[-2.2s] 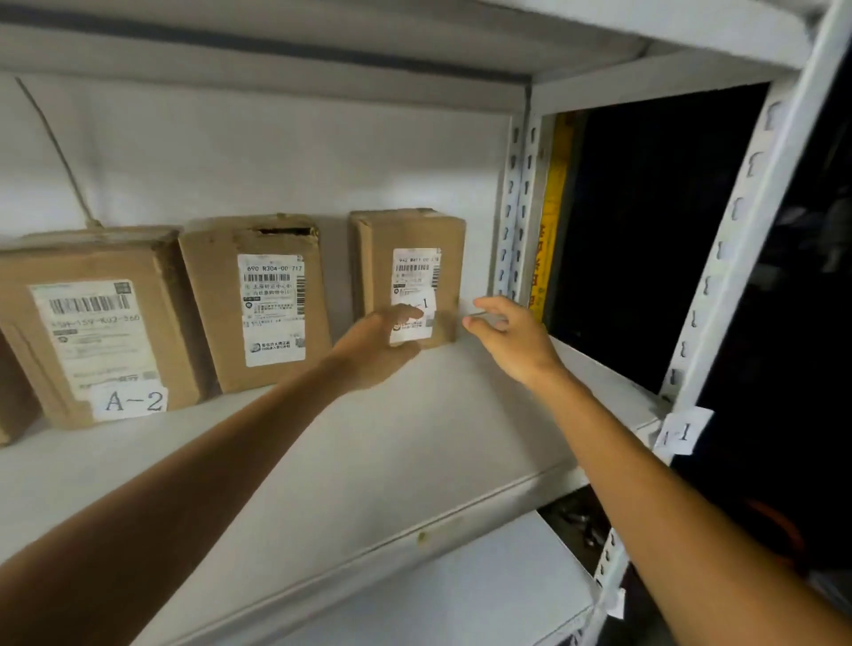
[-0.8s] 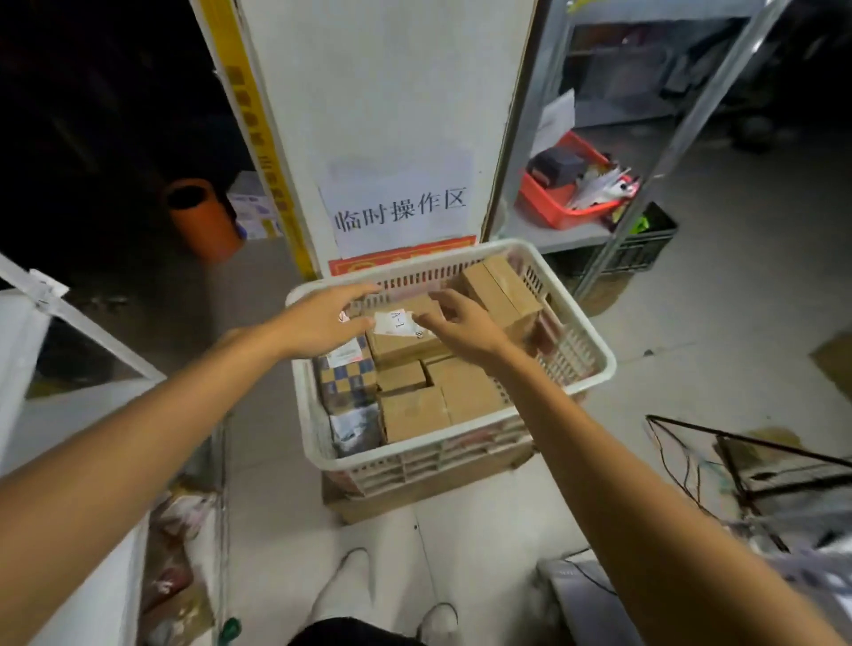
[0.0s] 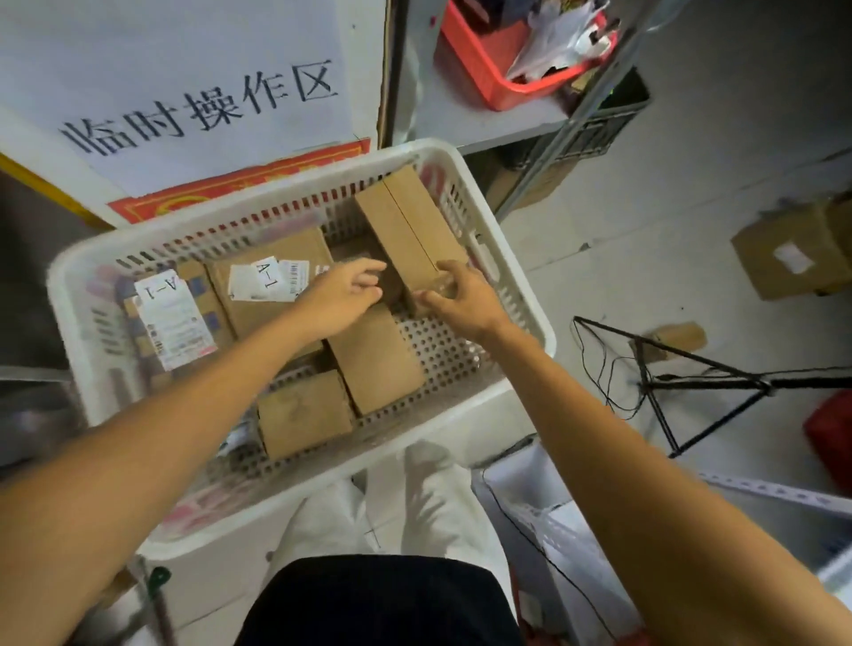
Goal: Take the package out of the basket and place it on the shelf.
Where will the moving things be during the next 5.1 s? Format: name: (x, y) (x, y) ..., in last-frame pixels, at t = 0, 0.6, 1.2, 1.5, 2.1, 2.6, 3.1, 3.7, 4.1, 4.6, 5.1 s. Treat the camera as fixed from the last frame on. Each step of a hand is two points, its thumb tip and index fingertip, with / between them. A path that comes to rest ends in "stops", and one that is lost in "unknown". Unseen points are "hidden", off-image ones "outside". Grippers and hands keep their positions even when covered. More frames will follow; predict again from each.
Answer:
flat brown cardboard box labeled A-2: (413, 233) (420, 214) (408, 254) (340, 254) outside hidden hidden hidden hidden hidden hidden
left hand: (380, 286)/(387, 263) (419, 264)/(414, 235) (368, 285)/(368, 250) (313, 293)/(274, 238) outside unknown
right hand: (413, 292)/(437, 262) (412, 259)/(439, 215) (392, 295)/(430, 250) (366, 305)/(396, 256) (89, 328)/(91, 205) unknown

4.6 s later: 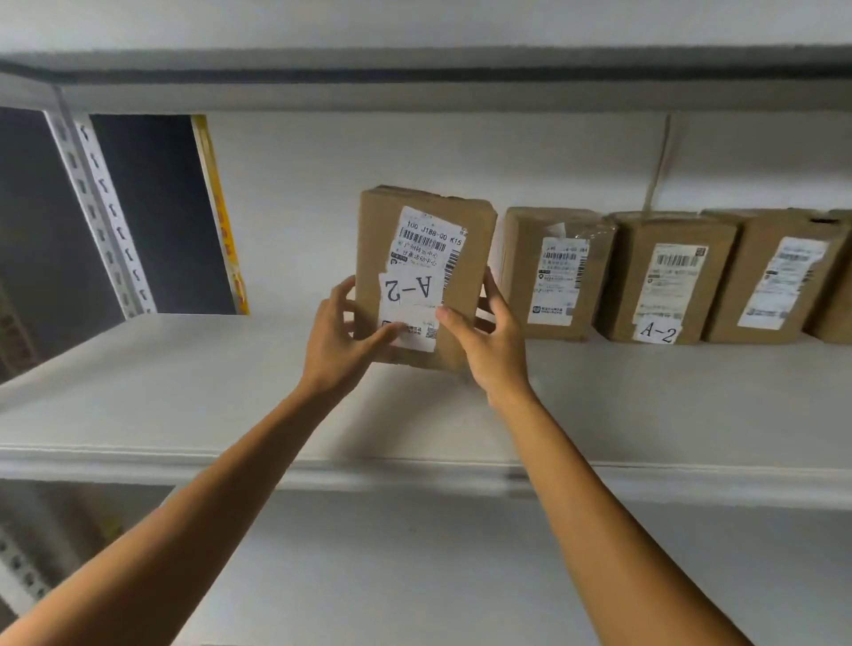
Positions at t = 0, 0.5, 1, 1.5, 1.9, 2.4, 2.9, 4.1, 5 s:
flat brown cardboard box labeled A-2: (422, 277) (439, 271) stops
left hand: (408, 323)/(364, 276) (418, 300)/(398, 279) (402, 292)/(400, 273) (413, 317)/(423, 299) (679, 400)/(690, 359) unknown
right hand: (436, 306)/(478, 266) (457, 299)/(468, 291) (454, 294)/(462, 299) (470, 302)/(490, 290) (765, 401)/(796, 366) unknown

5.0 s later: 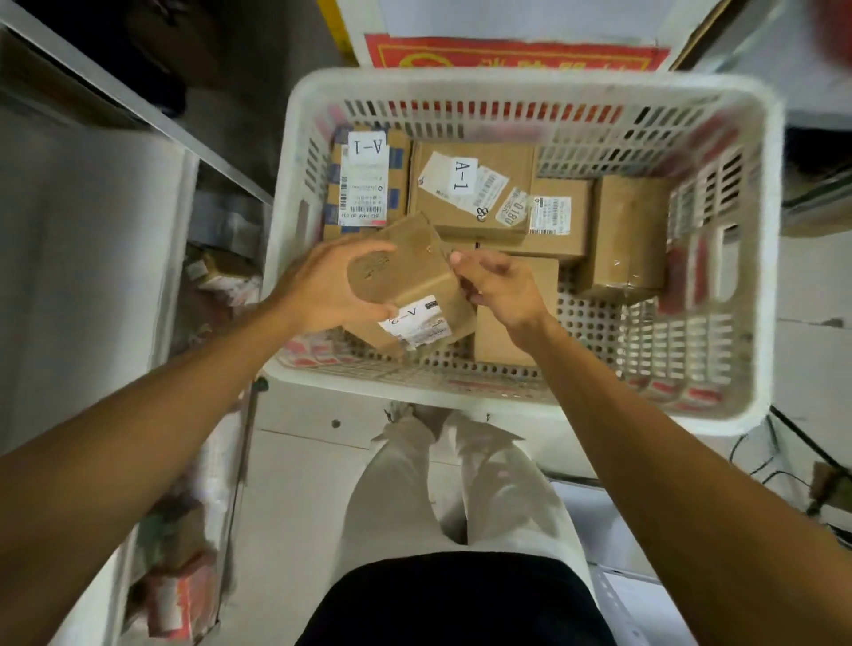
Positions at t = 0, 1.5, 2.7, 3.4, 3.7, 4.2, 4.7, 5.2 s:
left hand: (401, 317)/(396, 242) outside unknown
right hand: (454, 261)/(450, 269) outside unknown

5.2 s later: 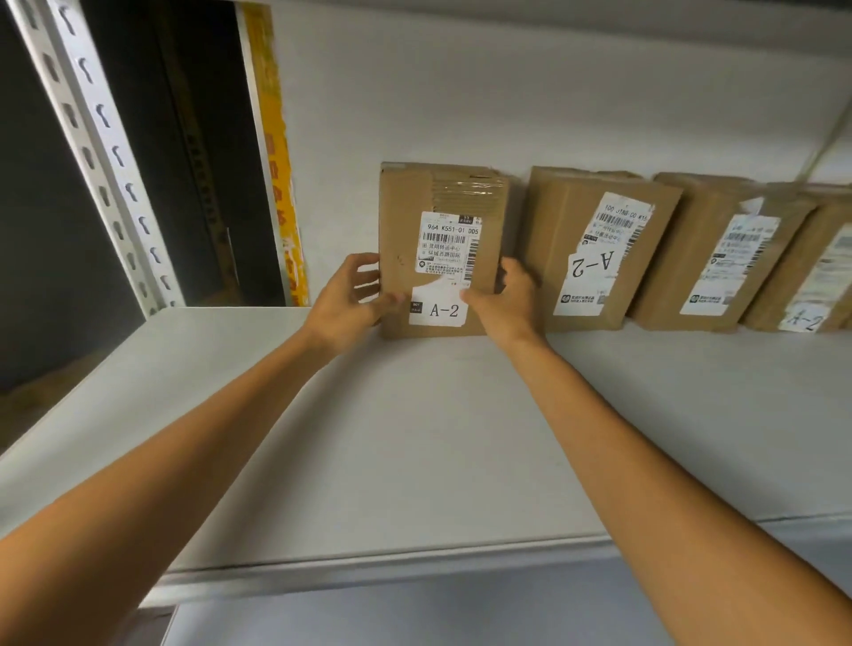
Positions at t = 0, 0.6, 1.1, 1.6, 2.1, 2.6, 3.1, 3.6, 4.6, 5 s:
left hand: (401, 295)/(381, 258) (564, 377)/(561, 329) outside outside outside outside outside outside unknown
right hand: (456, 291)/(474, 264) (624, 371)/(628, 326) outside outside unknown

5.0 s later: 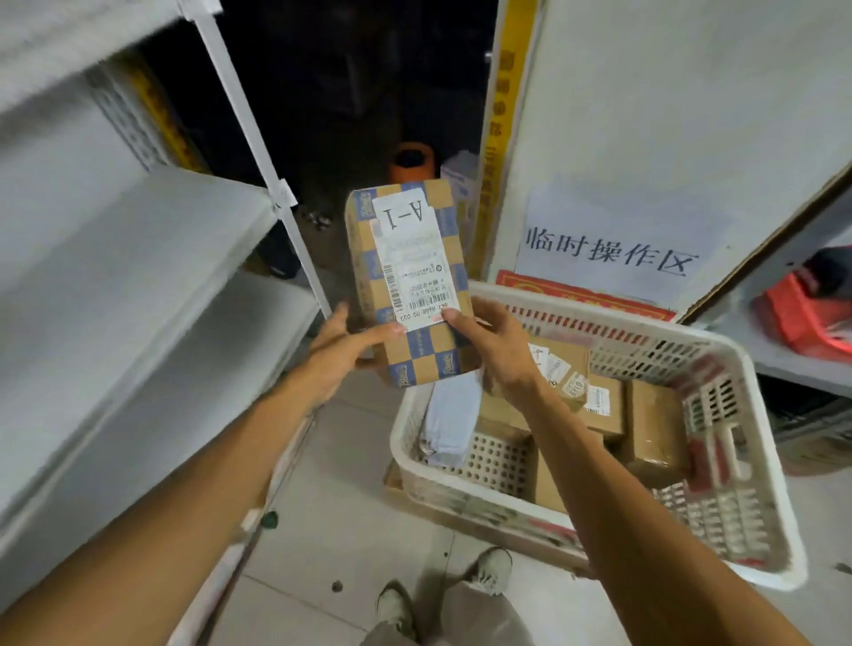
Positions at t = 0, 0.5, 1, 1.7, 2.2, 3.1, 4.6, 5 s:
blue and brown checkered box labeled A-1: (413, 282) (83, 158) outside hidden hidden hidden hidden hidden
left hand: (405, 331)/(378, 299) (178, 233)/(128, 205) outside unknown
right hand: (439, 310)/(454, 305) (192, 228)/(211, 203) (75, 316)/(111, 297) outside unknown

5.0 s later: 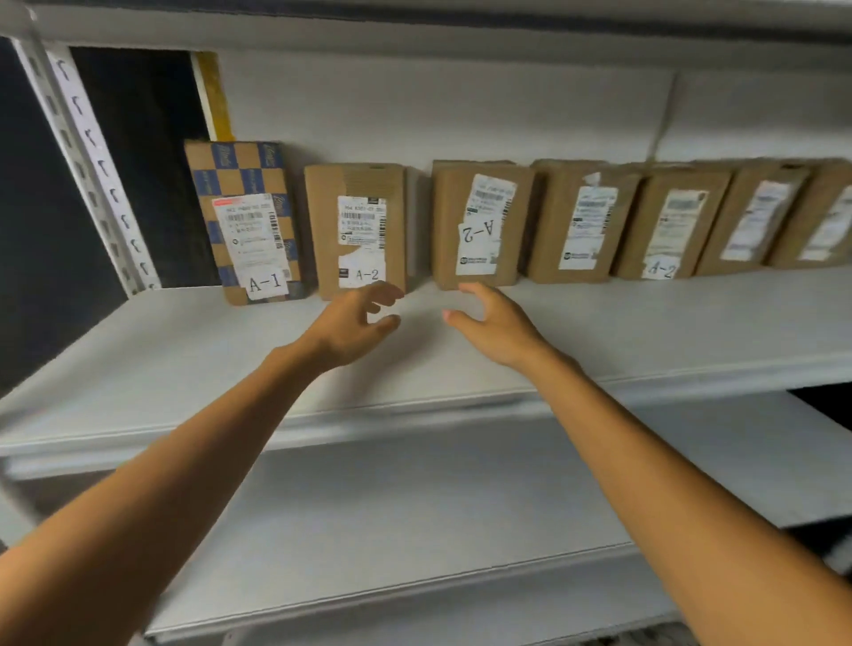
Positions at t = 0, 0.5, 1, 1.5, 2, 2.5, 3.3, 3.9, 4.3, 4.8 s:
left hand: (398, 317)/(402, 297) (851, 375)/outside outside outside outside outside outside outside outside outside
right hand: (445, 307)/(456, 281) outside outside unknown

